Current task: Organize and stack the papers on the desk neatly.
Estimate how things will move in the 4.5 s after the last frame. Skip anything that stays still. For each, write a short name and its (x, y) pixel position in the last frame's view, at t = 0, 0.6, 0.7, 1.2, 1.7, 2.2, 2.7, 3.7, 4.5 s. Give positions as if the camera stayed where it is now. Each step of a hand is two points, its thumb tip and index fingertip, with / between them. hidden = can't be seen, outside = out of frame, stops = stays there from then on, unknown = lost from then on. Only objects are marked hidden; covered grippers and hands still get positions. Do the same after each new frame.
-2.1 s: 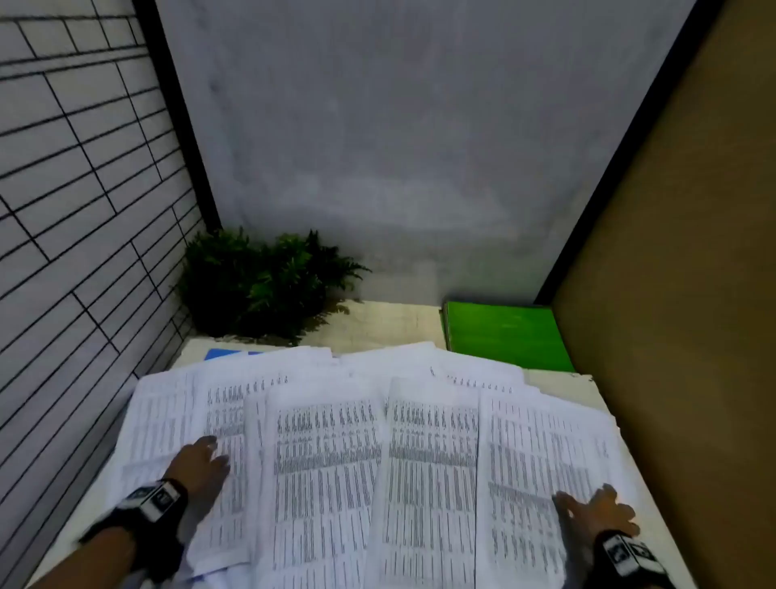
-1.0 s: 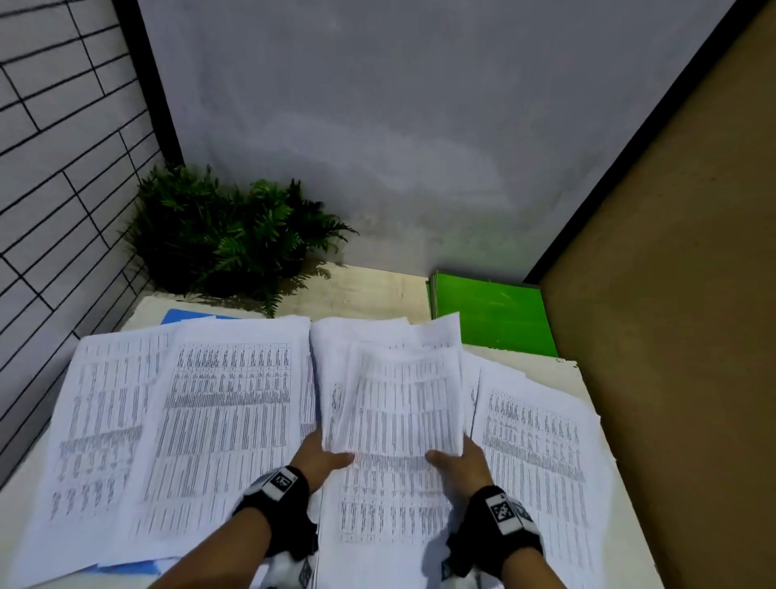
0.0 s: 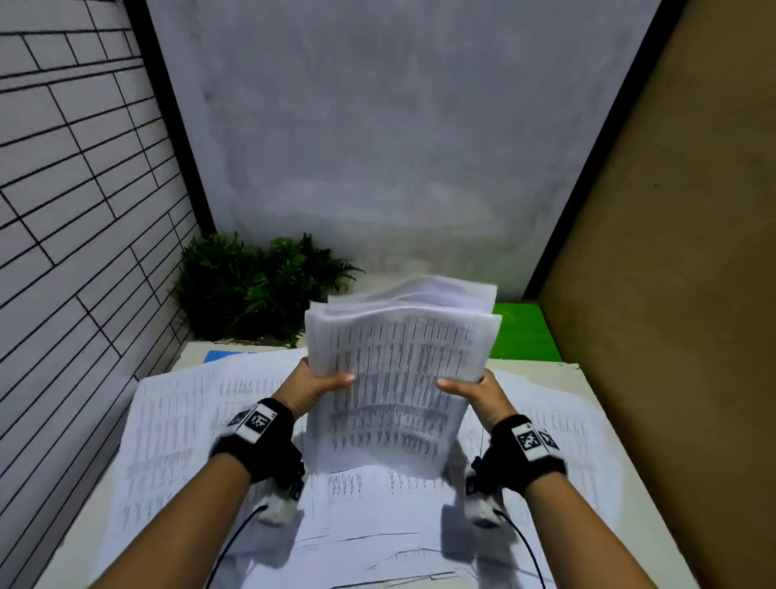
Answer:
stack of printed papers: (398, 383) (395, 365) (390, 376) (358, 388) (359, 404) (359, 407) (384, 373) (413, 383) (354, 397)
bunch of printed sheets: (564, 437) (564, 437) (564, 437) (541, 473) (527, 451) (587, 394) (488, 344) hidden hidden
left hand: (364, 382)/(356, 350) (361, 361)/(351, 333) (360, 371)/(352, 342) (320, 391)/(315, 402) (322, 407)/(315, 420) (321, 407)/(320, 410) (385, 370)/(385, 368) (383, 362)/(379, 325) (318, 389)/(311, 400)
right hand: (436, 389)/(436, 361) (429, 361)/(436, 338) (435, 368)/(437, 349) (573, 486)/(627, 506) (581, 466)/(581, 467) (661, 392)/(652, 370) (542, 349)/(538, 346) (460, 364)/(460, 335) (514, 439)/(530, 435)

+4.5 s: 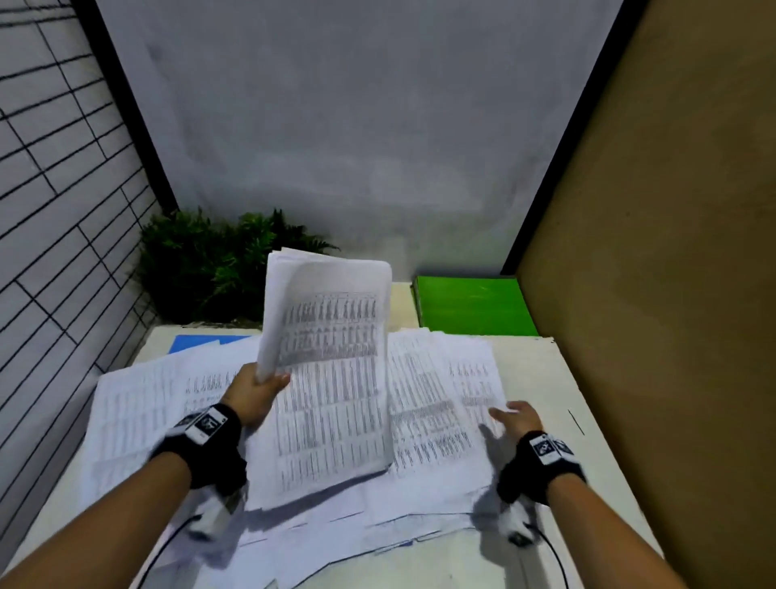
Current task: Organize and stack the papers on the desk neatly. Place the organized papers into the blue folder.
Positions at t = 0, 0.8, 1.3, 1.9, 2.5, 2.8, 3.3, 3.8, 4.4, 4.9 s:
stack of printed papers: (327, 379) (311, 407) (317, 406) (386, 365) (378, 369) (377, 372) (384, 366) (406, 367) (408, 366) (408, 373)
bunch of printed sheets: (467, 395) (456, 384) (499, 378) (428, 328) hidden hidden hidden hidden hidden hidden
bunch of printed sheets: (158, 407) (158, 407) (158, 407) (158, 407) (158, 407) (158, 407) (158, 407) (191, 450) (233, 428) (248, 427)
left hand: (288, 372)/(281, 383) (270, 402)/(261, 410) (275, 403)/(268, 410) (336, 336)/(347, 349) (341, 350)/(333, 311) (341, 346)/(335, 311) (315, 414)/(312, 398) (139, 477)/(102, 487) (215, 450)/(206, 448) (239, 445)/(221, 443)
right hand: (488, 413)/(504, 408) (463, 422)/(481, 424) (548, 376)/(549, 376) (470, 362)/(464, 341) (427, 333)/(429, 311) (419, 347)/(426, 310) (418, 386)/(419, 385) (436, 375)/(443, 375) (440, 371)/(445, 375) (444, 374)/(449, 376)

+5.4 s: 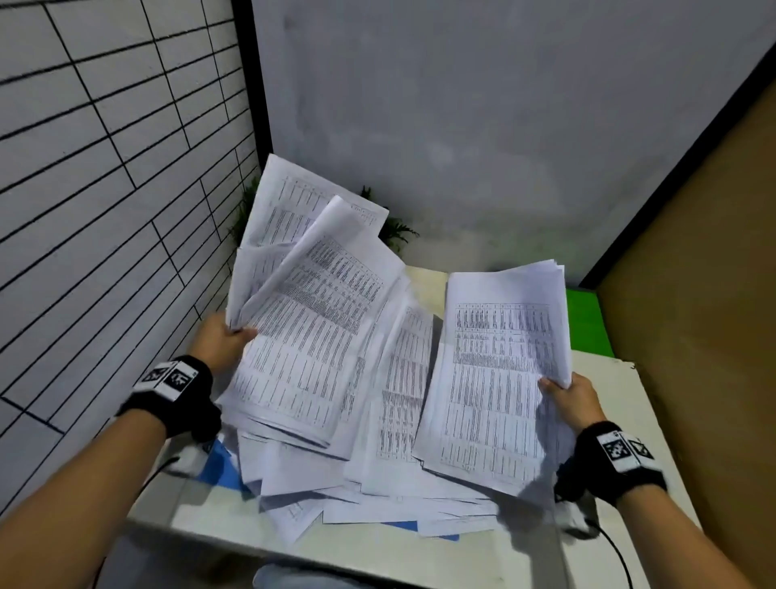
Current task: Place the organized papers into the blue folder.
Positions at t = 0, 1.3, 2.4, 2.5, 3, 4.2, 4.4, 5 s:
stack of printed papers: (500, 376) (456, 288) (475, 354) (476, 351) (475, 356) (466, 352) (450, 357) (494, 350)
bunch of printed sheets: (309, 316) (464, 270) hidden hidden hidden hidden hidden hidden
bunch of printed sheets: hidden hidden (290, 364) (290, 364) (290, 364) (290, 364) (290, 364) (327, 396)
left hand: (259, 329)/(259, 317) (379, 301)/(379, 287) (454, 316)/(436, 286) (455, 288)/(436, 265) (447, 308)/(410, 262) (428, 324)/(418, 307) (407, 378)/(404, 357) (280, 402)/(261, 392)
right hand: (541, 380)/(544, 381) (532, 291)/(515, 298) (517, 339)/(527, 308) (516, 339)/(525, 307) (520, 348)/(516, 325) (503, 341)/(519, 330) (475, 378)/(480, 366) (527, 358)/(531, 359)

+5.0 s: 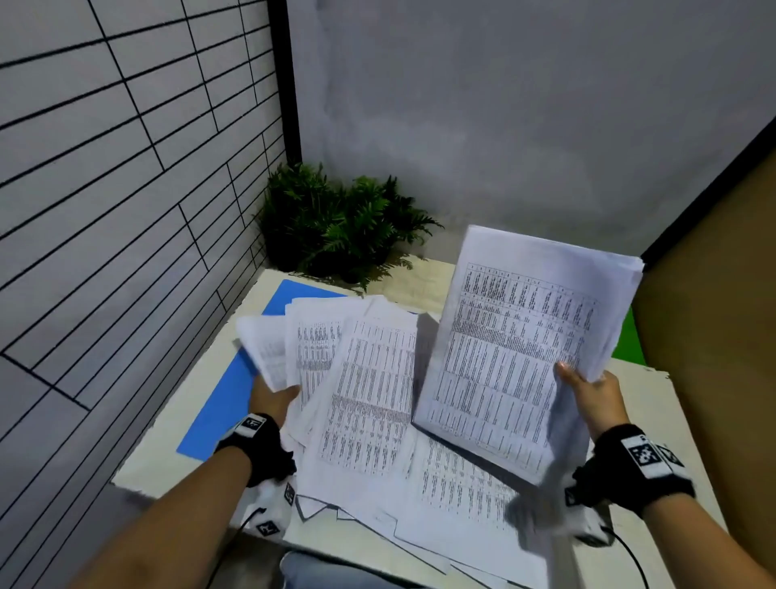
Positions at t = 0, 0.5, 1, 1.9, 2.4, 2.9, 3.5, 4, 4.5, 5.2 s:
stack of printed papers: (521, 352) (523, 363) (509, 392) (579, 302) (484, 290) (496, 308) (491, 339) (491, 344) (454, 357) (342, 357)
bunch of printed sheets: (346, 389) (375, 380) (328, 278) (410, 230) hidden hidden hidden hidden hidden hidden
bunch of printed sheets: hidden hidden hidden (439, 481) (439, 481) (439, 481) (439, 481) (439, 481) (439, 481) (458, 427)
left hand: (298, 392)/(280, 381) (356, 400)/(340, 388) (272, 283)/(264, 282) (347, 260)/(334, 254) (416, 315)/(407, 302) (455, 313)/(436, 273) (461, 271)/(436, 231) (438, 250)/(422, 222) (428, 358)/(412, 329) (305, 366)/(299, 370)
right hand: (558, 363)/(561, 364) (562, 375)/(566, 379) (559, 387)/(563, 390) (559, 317)/(555, 314) (651, 303)/(562, 299) (548, 334)/(557, 308) (592, 291)/(563, 282) (595, 285)/(592, 274) (480, 377)/(492, 379) (495, 430)/(516, 440)

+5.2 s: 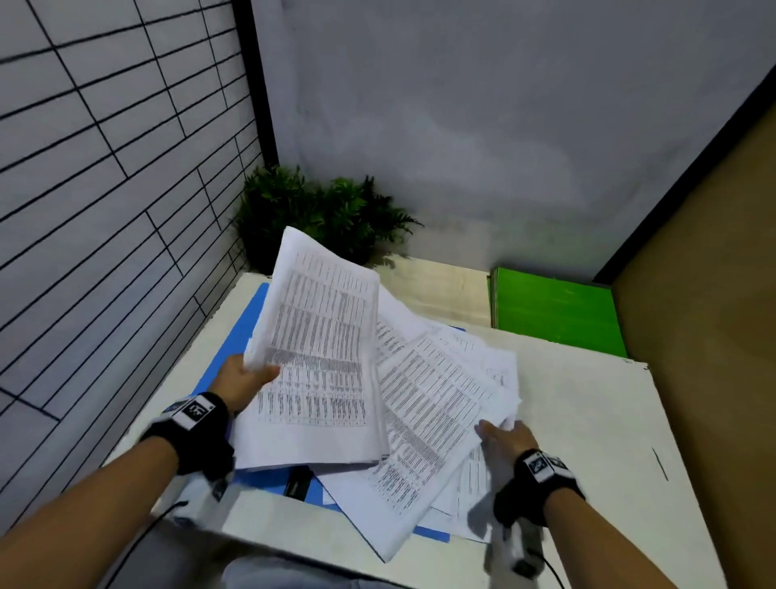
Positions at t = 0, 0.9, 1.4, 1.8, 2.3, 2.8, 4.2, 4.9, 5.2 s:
stack of printed papers: (315, 358) (268, 374) (257, 372) (295, 352) (386, 326) (475, 298) (450, 346) (451, 340) (454, 337)
bunch of printed sheets: (430, 425) (397, 403) (430, 406) (500, 386) (541, 334) hidden hidden hidden hidden
left hand: (277, 369)/(271, 373) (225, 398)/(217, 406) (215, 391)/(208, 397) (254, 372)/(252, 373) (367, 349)/(358, 345) (420, 303)/(408, 277) (396, 269)/(402, 254) (401, 250)/(398, 247) (390, 255)/(391, 255)
right hand: (471, 426)/(494, 435) (405, 420)/(430, 421) (471, 396)/(481, 398) (550, 359)/(554, 365) (589, 343)/(585, 332) (522, 332)/(538, 308) (516, 319)/(523, 302) (516, 320)/(522, 305) (507, 318)/(523, 303)

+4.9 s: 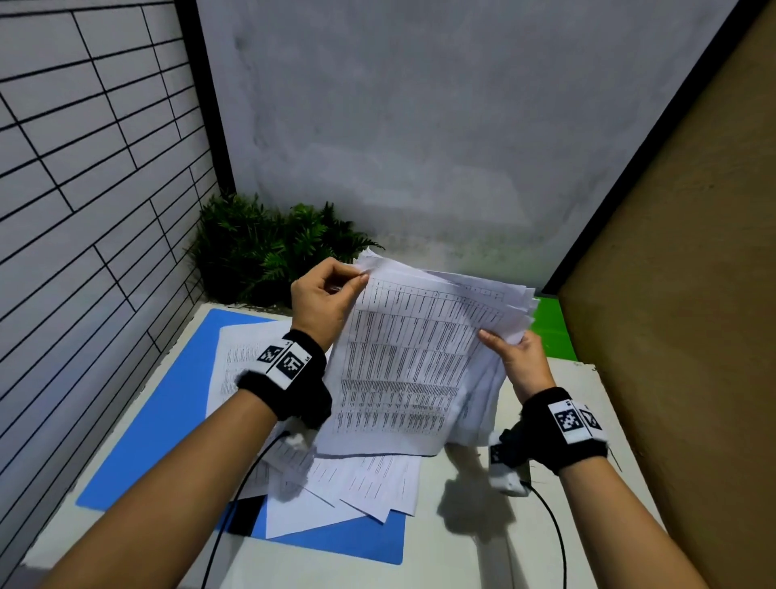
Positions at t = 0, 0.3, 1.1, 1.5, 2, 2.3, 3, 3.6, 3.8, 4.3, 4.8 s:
stack of printed papers: (418, 358) (421, 355) (421, 352) (419, 354) (422, 369) (419, 363) (416, 355) (449, 332) (445, 361) (452, 369) (482, 369)
bunch of printed sheets: (309, 455) (309, 455) (309, 455) (309, 455) (309, 455) (309, 455) (309, 455) (309, 455) (309, 455) (309, 455) (301, 409)
left hand: (366, 275)/(363, 273) (356, 280)/(356, 280) (375, 281)/(366, 275) (377, 292)/(360, 299) (364, 297)/(364, 288) (355, 286)/(352, 285) (356, 288)/(361, 280) (405, 311)/(390, 293) (408, 337)/(390, 305) (394, 391)/(385, 366) (258, 405)/(232, 403)
right hand: (477, 334)/(481, 320) (468, 333)/(482, 318) (475, 333)/(481, 318) (481, 335)/(479, 315) (475, 333)/(483, 321) (478, 336)/(483, 320) (474, 331)/(478, 316) (488, 335)/(501, 317) (481, 359)/(490, 338) (474, 388)/(478, 376) (512, 384)/(523, 381)

